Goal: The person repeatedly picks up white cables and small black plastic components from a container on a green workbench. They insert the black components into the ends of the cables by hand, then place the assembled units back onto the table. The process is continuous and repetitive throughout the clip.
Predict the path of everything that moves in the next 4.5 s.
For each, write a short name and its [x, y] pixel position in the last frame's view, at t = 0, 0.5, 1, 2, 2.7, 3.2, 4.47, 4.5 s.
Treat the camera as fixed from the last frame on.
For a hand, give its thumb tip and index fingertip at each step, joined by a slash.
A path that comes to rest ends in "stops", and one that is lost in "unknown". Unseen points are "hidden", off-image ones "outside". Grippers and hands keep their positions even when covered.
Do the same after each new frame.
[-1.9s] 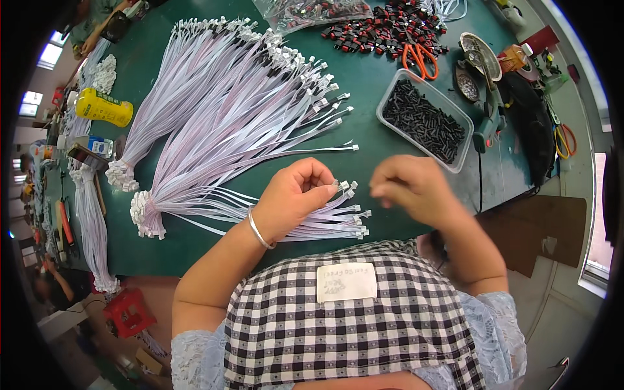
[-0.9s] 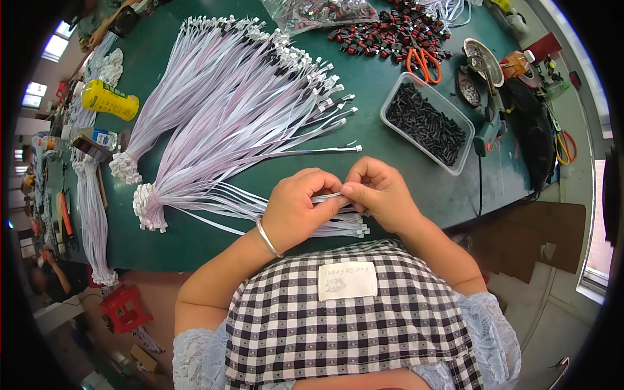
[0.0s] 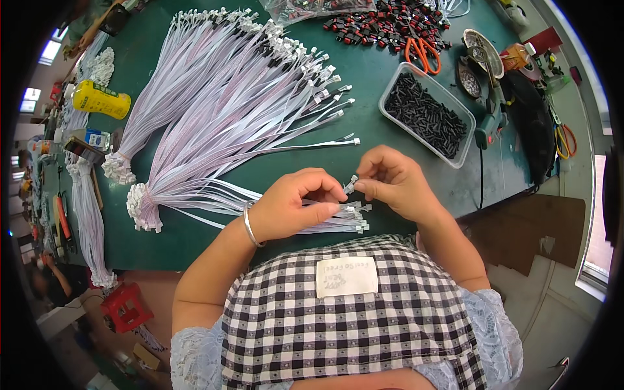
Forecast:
white ribbon cable: [348, 187] [347, 189] [343, 190] [344, 190] [343, 191] [334, 195] [339, 145] [339, 145]
small black sleeve: hidden [369, 178] [358, 184] [353, 182] [348, 185] [345, 185] [329, 143] [329, 143]
left hand: [336, 210]/[341, 200] [335, 204]/[337, 199] [335, 195]/[332, 191] [336, 189]/[335, 186] [336, 191]/[335, 187] [321, 204]/[327, 183] [335, 180]/[338, 172] [338, 178]/[340, 171]
right hand: [356, 186]/[359, 178] [372, 178]/[370, 173] [362, 190]/[364, 181] [357, 190]/[358, 182] [356, 191]/[356, 184] [354, 191]/[354, 184] [428, 132]/[429, 125] [428, 133]/[429, 126]

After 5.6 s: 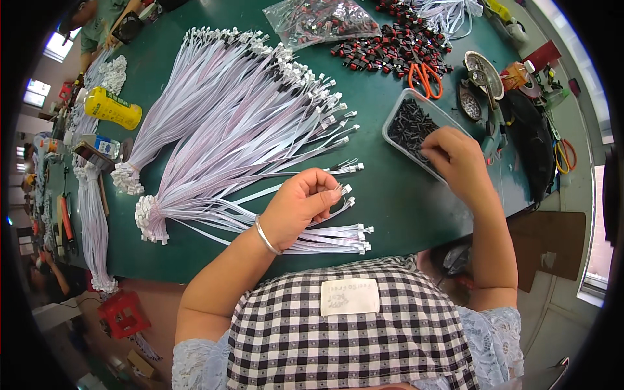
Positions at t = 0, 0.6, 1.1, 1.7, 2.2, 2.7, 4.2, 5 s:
white ribbon cable: [341, 190] [345, 197] [346, 198] [347, 200] [346, 201] [335, 209] [343, 174] [343, 174]
small black sleeve: hidden hidden [354, 191] [350, 193] [346, 197] [344, 209] hidden hidden
left hand: [337, 192]/[335, 192] [341, 196]/[339, 197] [342, 201]/[342, 197] [343, 202]/[341, 198] [345, 208]/[344, 198] [331, 210]/[328, 196] [342, 204]/[340, 197] [338, 207]/[331, 199]
right hand: [427, 154]/[429, 146] [384, 206]/[383, 198] [359, 195]/[360, 187] [356, 197]/[357, 189] [354, 200]/[353, 193] [352, 208]/[351, 203] [442, 143]/[441, 141] [353, 196]/[351, 191]

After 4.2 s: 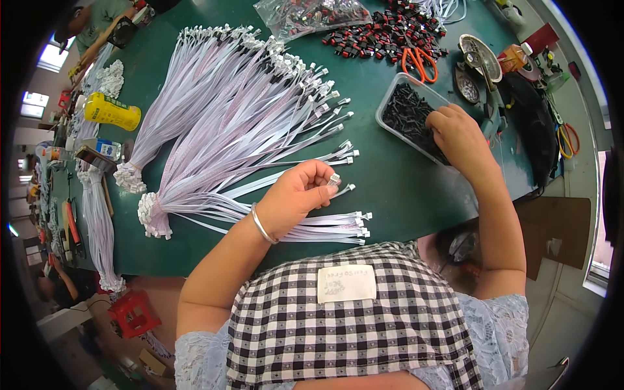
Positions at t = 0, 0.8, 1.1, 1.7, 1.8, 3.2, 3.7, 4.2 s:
white ribbon cable: [333, 180] [332, 183] [330, 183] [332, 183] [333, 185] [338, 163] stops
white ribbon cable: [346, 189] [346, 189] [346, 189] [346, 189] [346, 189] [346, 189] [346, 189] [330, 180]
left hand: [337, 191]/[336, 184] [334, 194]/[326, 187] [332, 194]/[327, 184] [333, 194]/[328, 185] [334, 194]/[328, 185] [323, 170]/[322, 157] [333, 198]/[335, 190] [327, 187]/[330, 181]
right hand: [437, 126]/[436, 124] [349, 183]/[347, 178] [349, 183]/[348, 176] [346, 186]/[343, 179] [346, 186]/[343, 180] [351, 165]/[344, 151] [425, 143]/[424, 134] [429, 128]/[424, 123]

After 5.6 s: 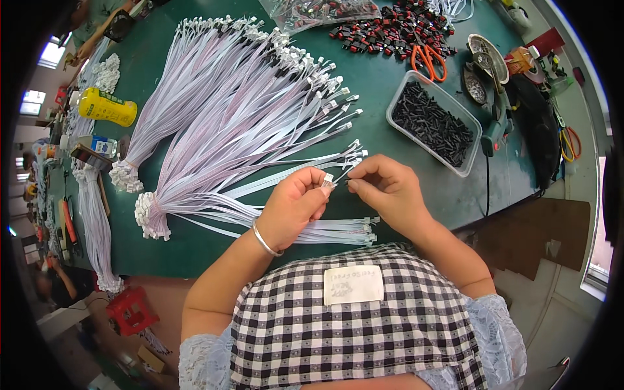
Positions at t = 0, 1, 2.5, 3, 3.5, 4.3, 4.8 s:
white ribbon cable: [327, 181] [329, 183] [351, 179] [345, 163] [352, 160] [352, 160] hidden
white ribbon cable: hidden hidden hidden hidden hidden [362, 214] [356, 201]
left hand: [330, 186]/[331, 186] [330, 189]/[332, 186] [332, 185]/[344, 162] [333, 165]/[336, 154] [331, 219]/[344, 211] [347, 216]/[354, 205] [336, 204]/[347, 195]
right hand: [352, 185]/[352, 177] [348, 188]/[348, 182] [349, 185]/[345, 179] [362, 170]/[352, 156] [435, 138]/[434, 130] [430, 134]/[429, 129] [429, 124]/[428, 114]

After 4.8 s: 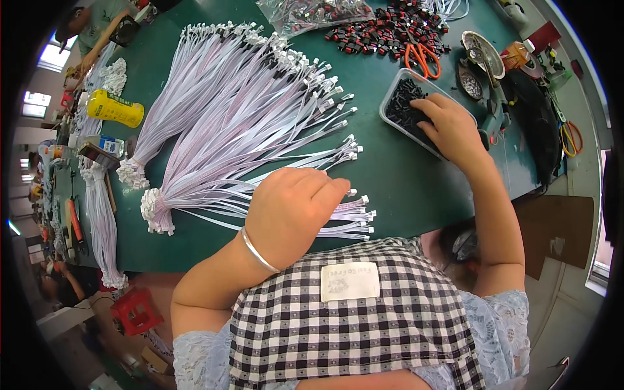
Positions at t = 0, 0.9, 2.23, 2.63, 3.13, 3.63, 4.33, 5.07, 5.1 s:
white ribbon cable: [349, 193] [330, 182] hidden [334, 182] [335, 182] [336, 184] [347, 191] [357, 167] [358, 165]
right hand: [423, 120]/[422, 109] [426, 142]/[423, 134] [357, 180]/[353, 175] [351, 185]/[349, 181] [353, 186]/[351, 180] [355, 188]/[352, 181] [352, 195]/[347, 163] [425, 128]/[424, 116] [430, 124]/[429, 115]

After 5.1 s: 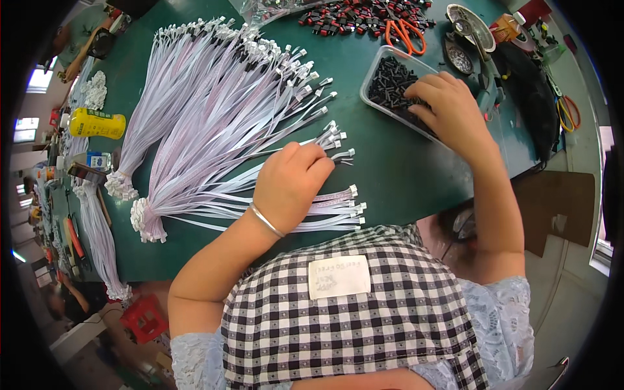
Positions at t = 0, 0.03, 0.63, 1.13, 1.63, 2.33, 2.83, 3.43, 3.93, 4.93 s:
white ribbon cable: hidden hidden [347, 189] [338, 191] [329, 176] [323, 175] [326, 176] [325, 176] [326, 176] [331, 182]
left hand: [321, 173]/[326, 168] [321, 174]/[327, 169] [333, 194]/[336, 187] [326, 196]/[328, 190] [324, 190]/[326, 182] [321, 184]/[321, 177] [325, 188]/[325, 180] [324, 187]/[325, 180] [325, 188]/[326, 181] [325, 195]/[325, 177]
right hand: [414, 109]/[412, 96] [419, 105]/[417, 95] [424, 96]/[425, 89] [417, 80]/[410, 67] [424, 94]/[422, 87] [352, 178]/[346, 172] [341, 173]/[339, 167] [343, 177]/[339, 170] [342, 181]/[339, 174] [344, 186]/[339, 179]

